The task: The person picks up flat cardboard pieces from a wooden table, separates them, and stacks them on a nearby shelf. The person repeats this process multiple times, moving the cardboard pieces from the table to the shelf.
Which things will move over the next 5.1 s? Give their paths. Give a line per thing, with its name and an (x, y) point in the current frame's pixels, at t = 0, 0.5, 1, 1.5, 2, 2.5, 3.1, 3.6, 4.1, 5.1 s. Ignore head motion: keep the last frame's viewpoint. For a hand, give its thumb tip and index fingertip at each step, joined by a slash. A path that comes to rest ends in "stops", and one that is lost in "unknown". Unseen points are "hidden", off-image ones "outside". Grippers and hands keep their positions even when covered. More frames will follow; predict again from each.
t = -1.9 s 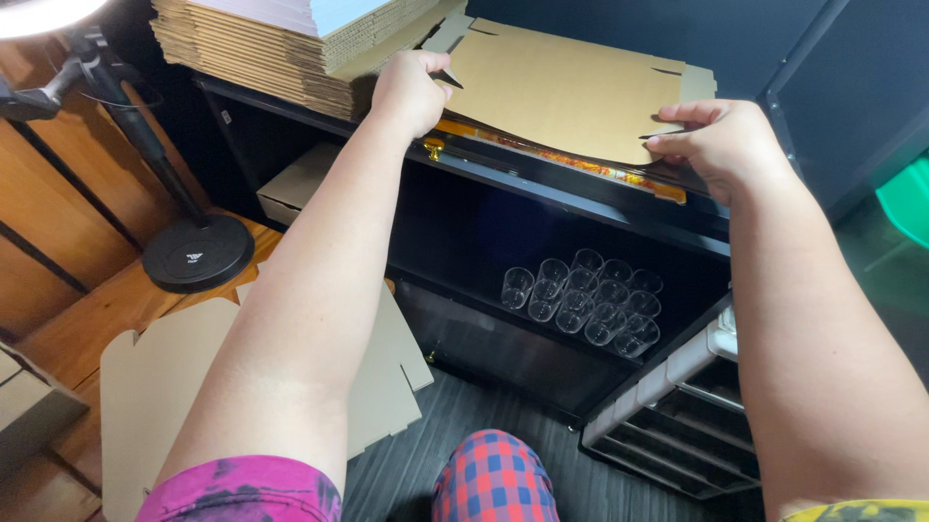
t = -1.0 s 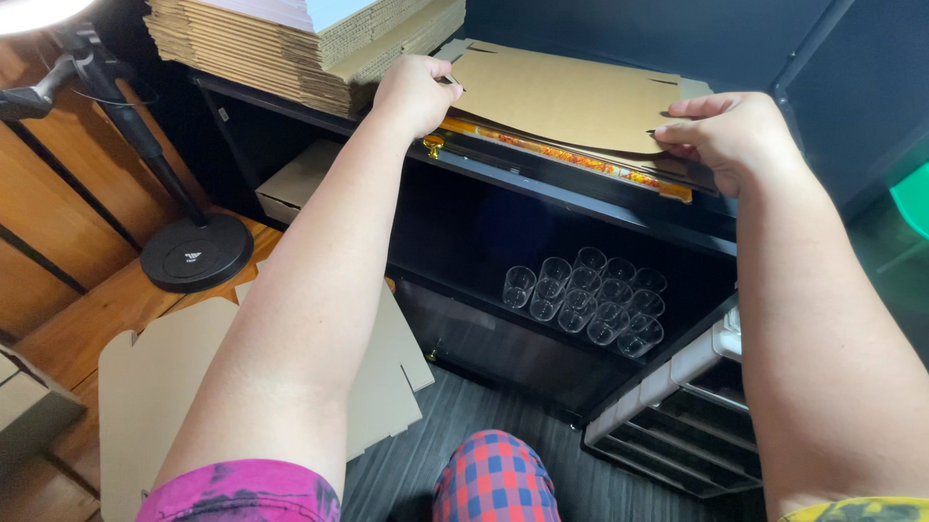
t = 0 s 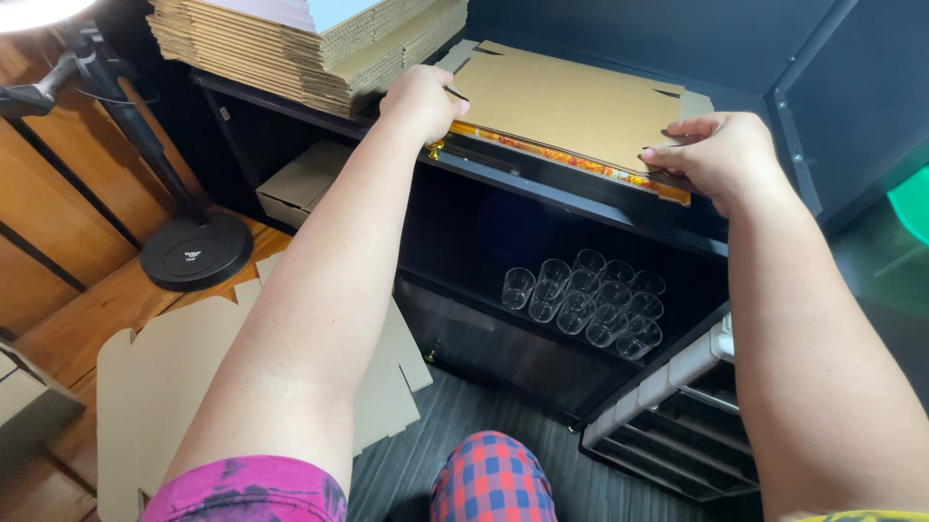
flat brown cardboard box blank: (566, 103) (568, 103) (565, 103) (541, 101) stops
flat brown cardboard box blank: (261, 397) (261, 397) (261, 397) (261, 397) (261, 397) (261, 397) (234, 378) (226, 377) stops
left hand: (466, 106)/(447, 77) (468, 105)/(452, 83) (466, 106)/(453, 85) (445, 80)/(435, 68) (291, 268)/(277, 250) (146, 466)/(111, 458) (155, 488)/(92, 477) (154, 503)/(91, 485) (145, 500)/(89, 488) (130, 497)/(78, 490)
right hand: (643, 153)/(664, 132) (647, 152)/(667, 131) (643, 154)/(672, 125) (657, 132)/(669, 120) (495, 212)/(495, 190) (352, 334)/(347, 322) (292, 401)/(292, 372) stops

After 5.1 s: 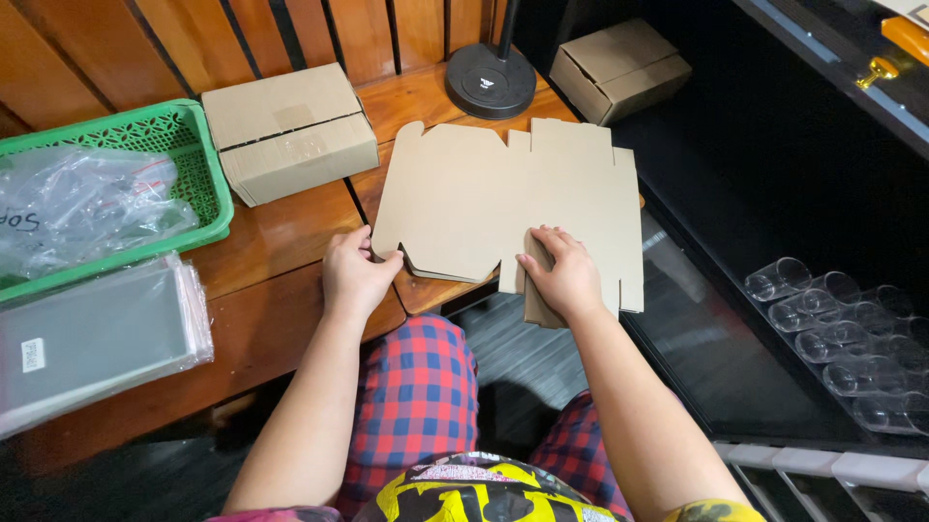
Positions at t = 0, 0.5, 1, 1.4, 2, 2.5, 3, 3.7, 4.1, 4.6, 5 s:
flat brown cardboard box blank: (511, 207) (513, 204) (523, 195) (565, 208) (620, 200) (628, 209) (635, 192) (560, 170) (549, 186) (528, 199) (540, 186)
left hand: (397, 258)/(366, 232) (406, 248)/(372, 219) (405, 189)/(420, 182) (496, 188)/(530, 179) (568, 254)/(553, 230) (563, 221)/(528, 214) (584, 203)/(568, 188) (557, 210)/(540, 198) (462, 207)/(451, 197) (429, 213)/(410, 196) (426, 209)/(406, 189)
right hand: (522, 257)/(532, 232) (523, 258)/(532, 233) (504, 298)/(530, 233) (507, 290)/(534, 235) (554, 262)/(560, 254) (580, 262)/(578, 260) (614, 261)/(632, 258) (609, 267)/(642, 256) (613, 273)/(640, 260) (610, 278)/(626, 262) (631, 270)/(648, 252)

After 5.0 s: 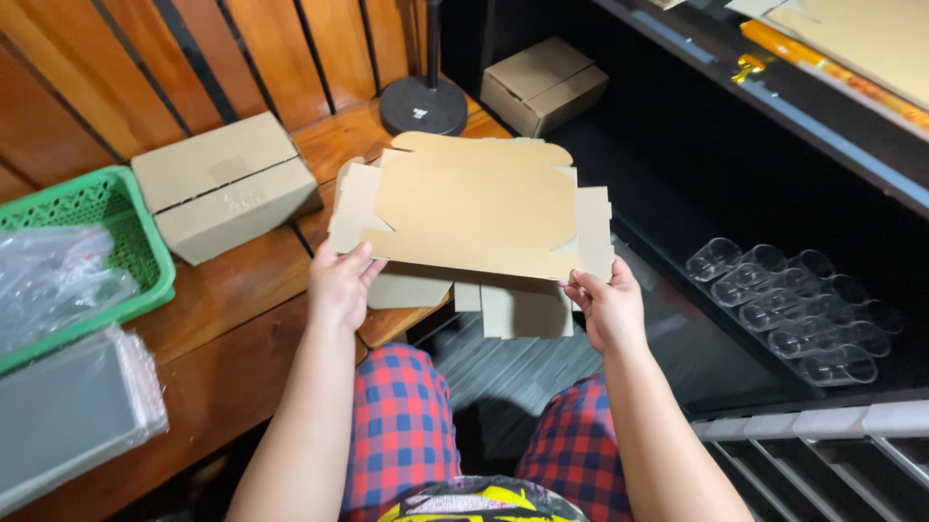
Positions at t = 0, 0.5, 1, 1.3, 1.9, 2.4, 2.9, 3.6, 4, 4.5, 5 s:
flat brown cardboard box blank: (473, 206) (615, 87) outside outside outside outside outside (767, 2) stops
flat brown cardboard box blank: (462, 276) (462, 276) (462, 276) (462, 276) (462, 276) (462, 276) (462, 276) (462, 276) (462, 276) (462, 276) (456, 234)
left hand: (371, 241)/(350, 224) (432, 143)/(418, 125) outside outside outside outside (775, 11)/outside (614, 147)/(600, 132) (397, 245)/(383, 232) (351, 289)/(315, 267) (361, 297)/(325, 269)
right hand: (574, 272)/(588, 253) (783, 219)/(824, 184) outside outside outside outside outside outside (758, 214)/(776, 202) (535, 250)/(536, 233) (472, 262)/(480, 240)

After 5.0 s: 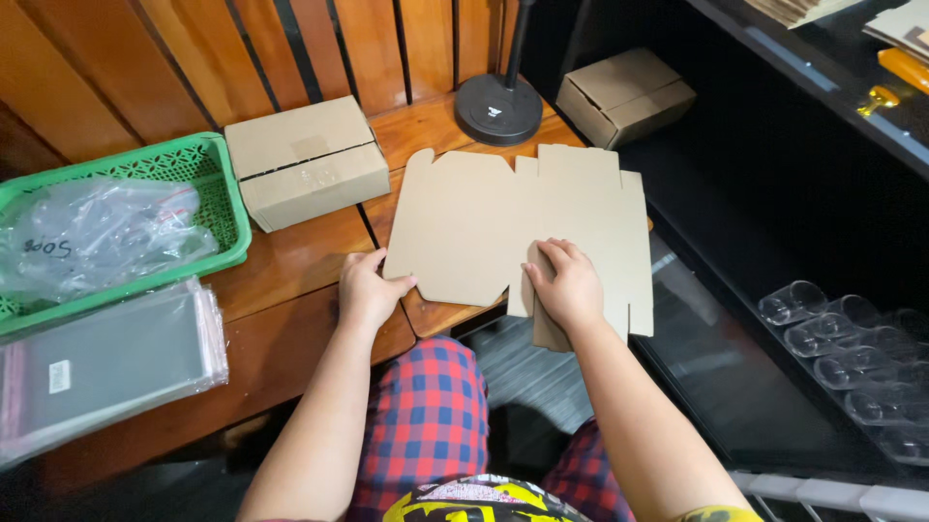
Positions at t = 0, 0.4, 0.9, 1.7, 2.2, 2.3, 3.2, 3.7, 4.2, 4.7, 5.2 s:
left hand: (413, 284)/(382, 252) (412, 286)/(383, 252) (410, 286)/(382, 257) (404, 281)/(382, 258) (406, 281)/(380, 263) (405, 282)/(378, 265) (405, 281)/(376, 259) (405, 272)/(378, 248) (393, 268)/(383, 248) (392, 259)/(385, 255) (438, 196)/(440, 202)
right hand: (527, 265)/(539, 245) (525, 264)/(537, 245) (526, 266)/(538, 246) (526, 265)/(537, 245) (526, 264)/(538, 245) (526, 265)/(538, 246) (525, 265)/(537, 246) (525, 266)/(537, 245) (524, 266)/(537, 245) (524, 268)/(537, 246) (547, 256)/(553, 240)

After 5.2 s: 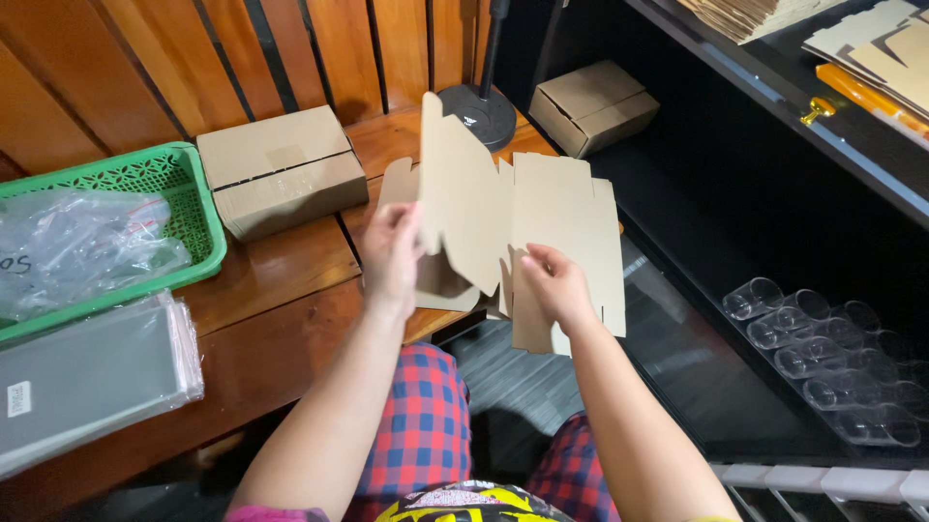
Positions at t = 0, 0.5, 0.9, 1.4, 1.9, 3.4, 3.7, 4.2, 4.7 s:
flat brown cardboard box blank: (508, 232) (581, 209) (589, 237) (581, 249) (573, 253) (538, 285) (528, 236) (529, 238) (526, 244)
left hand: (417, 204)/(418, 210) (559, 265)/(554, 238) (542, 284)/(520, 261) (527, 269)/(510, 264) (527, 267)/(503, 264) (464, 215)/(493, 230) (381, 220)/(446, 219) (464, 256)/(431, 228) (455, 269)/(432, 232)
right hand: (524, 261)/(530, 246) (690, 216)/(641, 208) (653, 264)/(668, 247) (639, 284)/(658, 273) (629, 295)/(642, 284) (635, 285)/(641, 272) (610, 281)/(623, 268) (593, 282)/(612, 274) (580, 302)/(608, 270)

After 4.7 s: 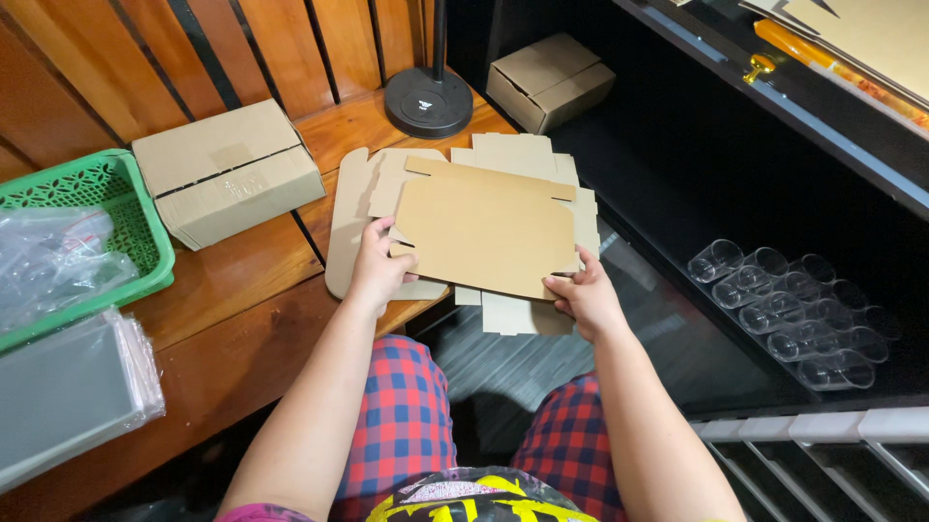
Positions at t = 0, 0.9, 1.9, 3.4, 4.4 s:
flat brown cardboard box blank: (486, 226) (488, 223) (892, 52) outside outside
left hand: (417, 257)/(391, 222) (409, 261)/(395, 223) (667, 83)/outside (833, 8)/outside (816, 26)/(822, 12)
right hand: (544, 280)/(571, 246) (549, 284)/(566, 243) outside outside outside

